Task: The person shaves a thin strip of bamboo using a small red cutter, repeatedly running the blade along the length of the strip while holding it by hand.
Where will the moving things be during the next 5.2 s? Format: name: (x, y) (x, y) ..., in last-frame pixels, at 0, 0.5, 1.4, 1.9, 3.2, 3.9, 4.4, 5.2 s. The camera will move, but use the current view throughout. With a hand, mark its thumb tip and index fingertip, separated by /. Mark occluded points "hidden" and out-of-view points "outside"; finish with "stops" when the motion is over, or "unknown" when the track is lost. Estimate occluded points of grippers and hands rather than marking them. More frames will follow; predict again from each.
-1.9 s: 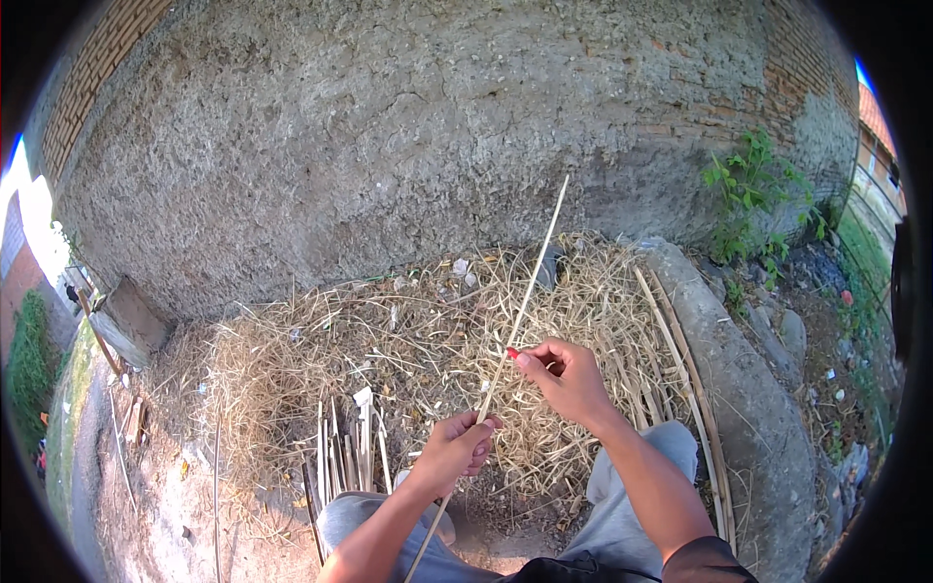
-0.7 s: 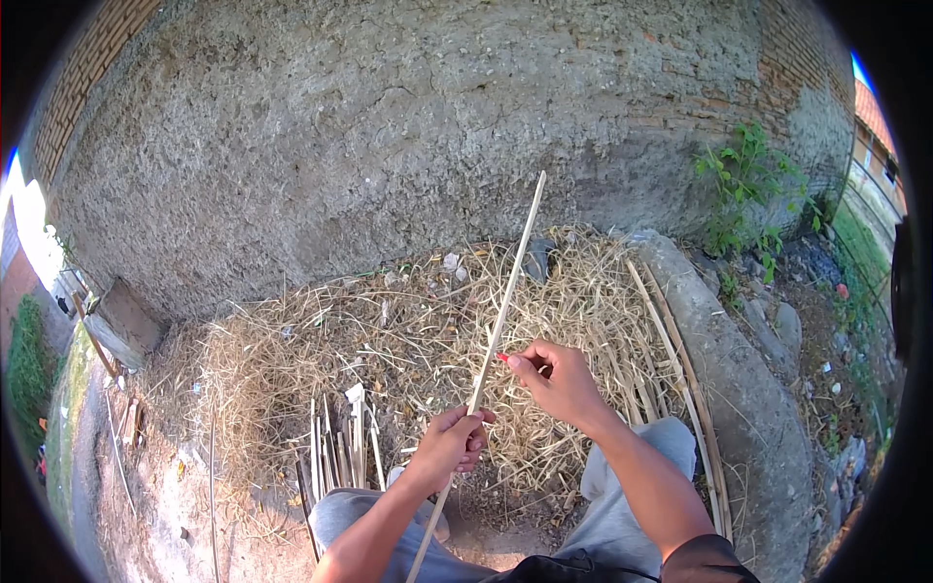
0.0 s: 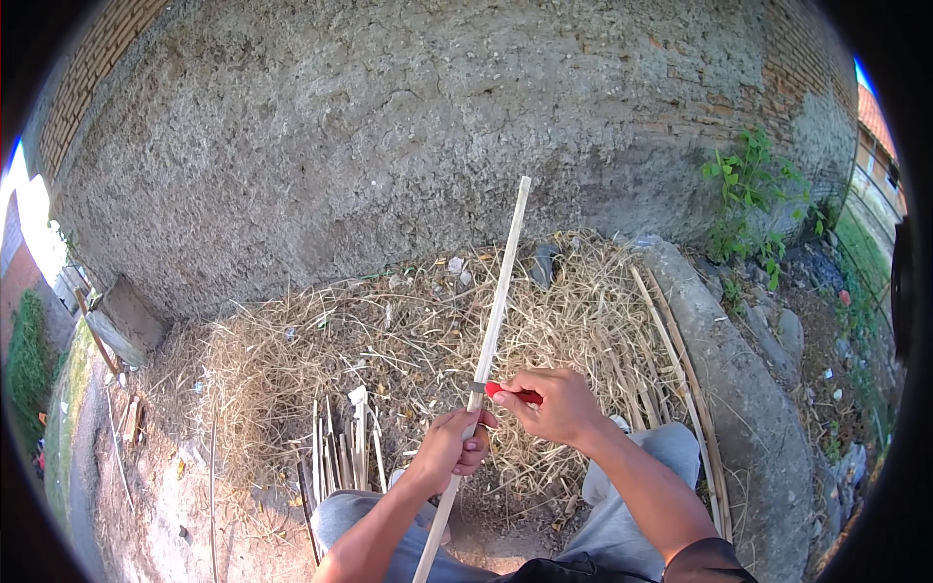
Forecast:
long thin bamboo strip: (478, 386) (479, 386) (468, 388) (488, 397) (467, 457) (457, 397) (467, 389) (467, 382)
small red cutter: (510, 394) (504, 398) (497, 387) (524, 353) (613, 324) (509, 389) (502, 402) (501, 395)
left hand: (475, 413)/(489, 426) (480, 415)/(490, 431) (471, 415)/(473, 431) (483, 436)/(486, 452) outside (451, 418)/(467, 425) (456, 420)/(471, 438) (463, 422)/(470, 442)
right hand: (499, 399)/(511, 396) (497, 404)/(509, 400) (488, 391)/(495, 386) (516, 355)/(525, 356) (597, 317)/(603, 322) (495, 392)/(504, 394) (492, 405)/(503, 405) (492, 398)/(503, 397)

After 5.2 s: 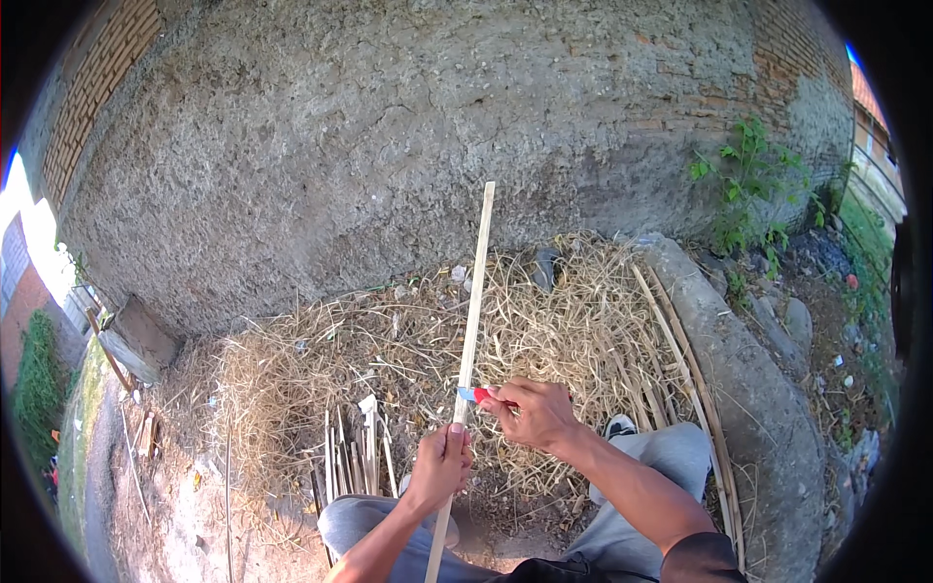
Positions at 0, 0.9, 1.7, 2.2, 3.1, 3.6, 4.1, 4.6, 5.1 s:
long thin bamboo strip: (464, 388) (479, 403) (490, 414) (476, 414) (465, 414) (469, 411) (474, 404) (475, 410) (471, 412)
small red cutter: (496, 399) (515, 364) (548, 358) (527, 333) (556, 344) (514, 396) (522, 393) (519, 388) (516, 374)
left hand: (460, 426)/(467, 445) (472, 444)/(478, 464) (484, 431)/(493, 448) (477, 417)/(484, 434) (463, 431)/(475, 446) (465, 428)/(477, 442) (472, 418)/(481, 434) (474, 425)/(479, 440) (470, 427)/(474, 443)
right hand: (487, 402)/(498, 401) (506, 366)/(514, 367) (537, 364)/(543, 370) (521, 336)/(522, 341) (550, 349)/(554, 349) (511, 401)/(513, 403) (520, 395)/(522, 402) (512, 388)/(512, 388) (511, 377)/(511, 380)

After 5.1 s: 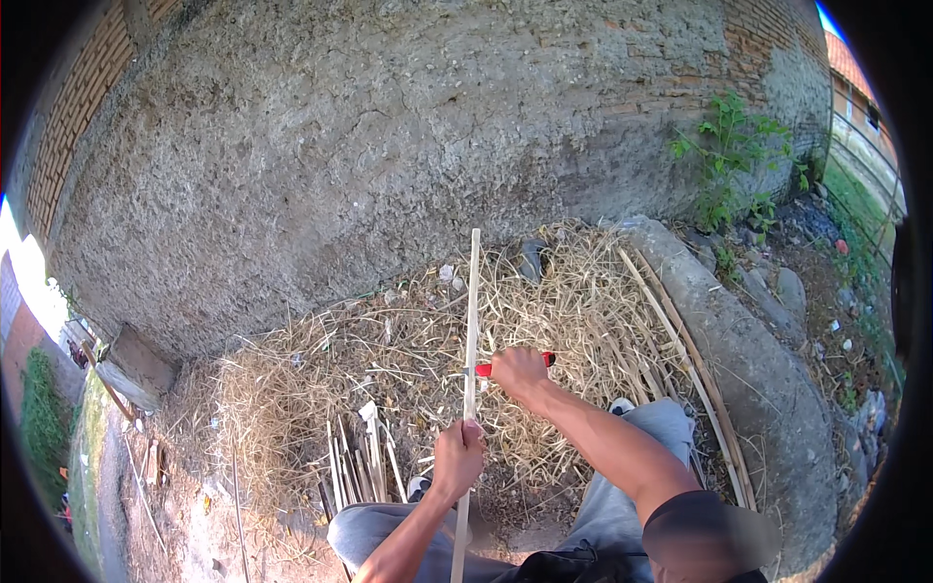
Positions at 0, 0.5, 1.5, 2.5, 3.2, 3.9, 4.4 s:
long thin bamboo strip: (469, 408) (478, 407) (509, 389) (493, 398) (488, 412) (480, 415) (481, 402)
small red cutter: (510, 366) (526, 327) (560, 322) (545, 358) (530, 342) (554, 328) (531, 368)
left hand: (470, 423)/(475, 438) (473, 444)/(476, 456) (475, 475)/(483, 491) (492, 407)/(507, 418) (493, 424)/(501, 442) (478, 430)/(489, 447) (480, 410)/(491, 425)
right hand: (505, 370)/(506, 372) (517, 330)/(518, 334) (523, 319)/(529, 332) (532, 361)/(536, 362) (523, 341)/(527, 352) (550, 328)/(552, 330) (520, 371)/(523, 374)

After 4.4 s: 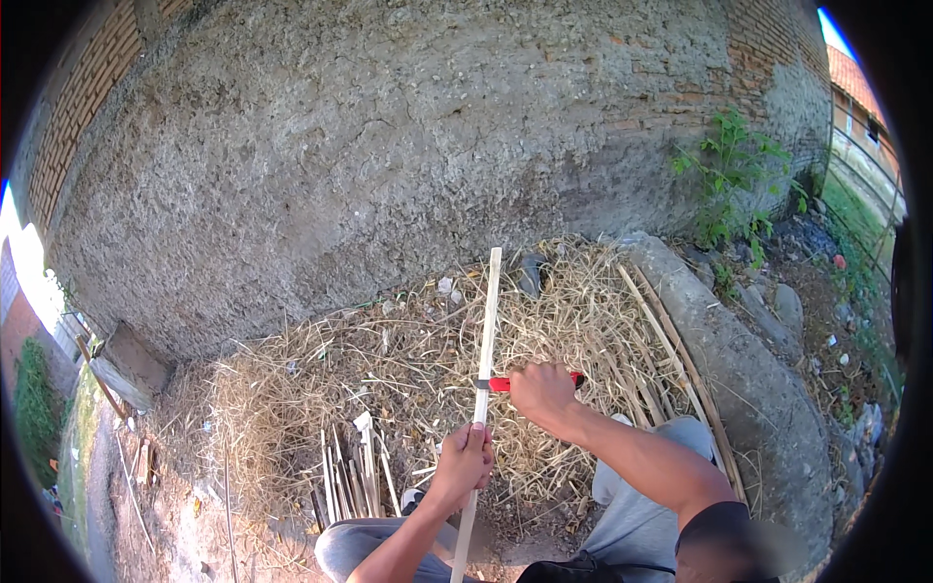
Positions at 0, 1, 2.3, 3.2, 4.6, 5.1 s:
long thin bamboo strip: (480, 417) (485, 431) (500, 421) (496, 428) (478, 424) (478, 432)
small red cutter: (531, 383) (550, 355) (551, 348) (544, 353) (538, 358) (527, 373)
left hand: (479, 425)/(489, 440) (483, 446)/(492, 465) (497, 449)/(507, 461) (500, 446)/(502, 450) (474, 400)/(483, 415) (475, 412)/(484, 434)
right hand: (519, 386)/(522, 389) (547, 359)/(548, 362) (516, 334)/(522, 345) (509, 346)/(511, 352) (524, 358)/(525, 350) (515, 371)/(516, 373)

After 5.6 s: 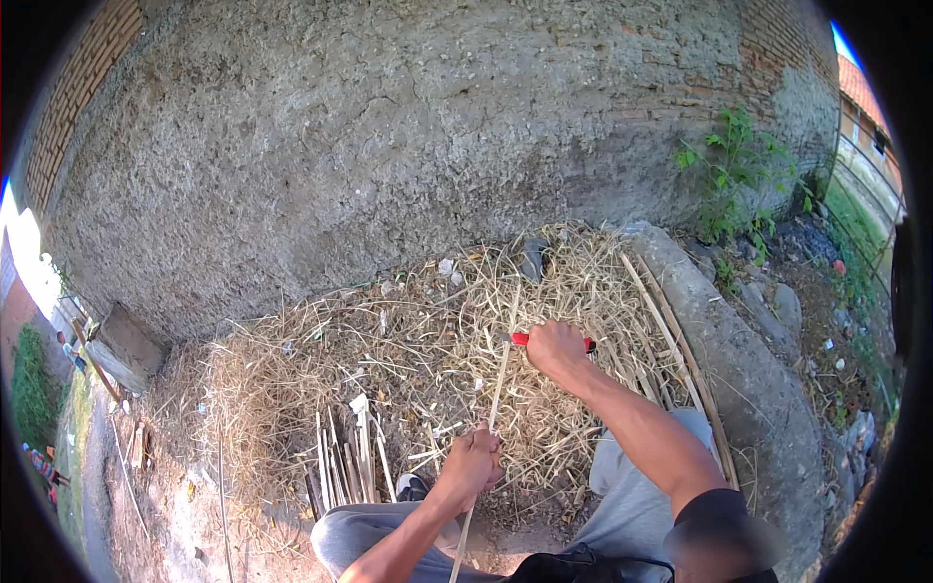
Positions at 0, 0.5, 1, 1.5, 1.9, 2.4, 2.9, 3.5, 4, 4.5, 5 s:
small red cutter: (548, 343) (560, 327) (591, 314) (537, 365) (556, 349) (558, 344) (567, 326) (545, 363) (577, 330) (549, 366) (545, 368)
left hand: (483, 425)/(492, 449) (488, 422)/(495, 446) (483, 425)/(487, 452) (481, 409)/(487, 431) (488, 422)/(491, 447) (490, 429)/(498, 455) (489, 437)/(493, 459) (476, 421)/(490, 438) (488, 448)/(495, 469) (483, 420)/(491, 433) (486, 417)/(497, 440)
right hand: (539, 339)/(540, 349) (558, 320)/(556, 331) (583, 311)/(586, 314) (528, 366)/(530, 372) (545, 356)/(545, 361) (545, 344)/(547, 349) (556, 325)/(560, 329) (533, 367)/(534, 368) (567, 331)/(567, 335) (542, 371)/(534, 362) (533, 367)/(534, 367)

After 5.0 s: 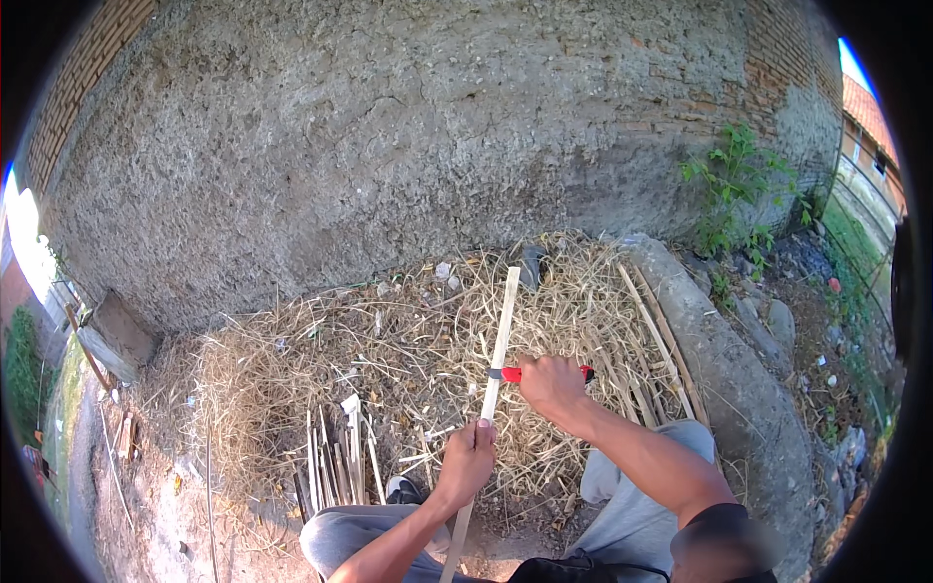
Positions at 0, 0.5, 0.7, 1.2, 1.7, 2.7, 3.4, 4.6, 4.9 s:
long thin bamboo strip: (484, 423) (485, 433) (482, 435) (469, 424) (485, 429) (486, 428) (495, 439) (481, 447) (486, 434)
small red cutter: (542, 375) (539, 360) (535, 358) (559, 350) (540, 362) (537, 390) (577, 334) (555, 379) (564, 360)
left hand: (483, 422)/(494, 445) (484, 434)/(489, 454) (482, 438)/(487, 457) (469, 426)/(476, 446) (485, 439)/(488, 443) (479, 424)/(496, 437) (485, 440)/(496, 458) (485, 428)/(478, 410) (429, 558)/(408, 518)
right hand: (531, 373)/(532, 373) (530, 362)/(529, 358) (528, 355)/(527, 355) (547, 350)/(549, 356) (534, 354)/(533, 355) (524, 393)/(526, 394) (571, 326)/(571, 332) (526, 358)/(525, 367) (541, 334)/(537, 343)

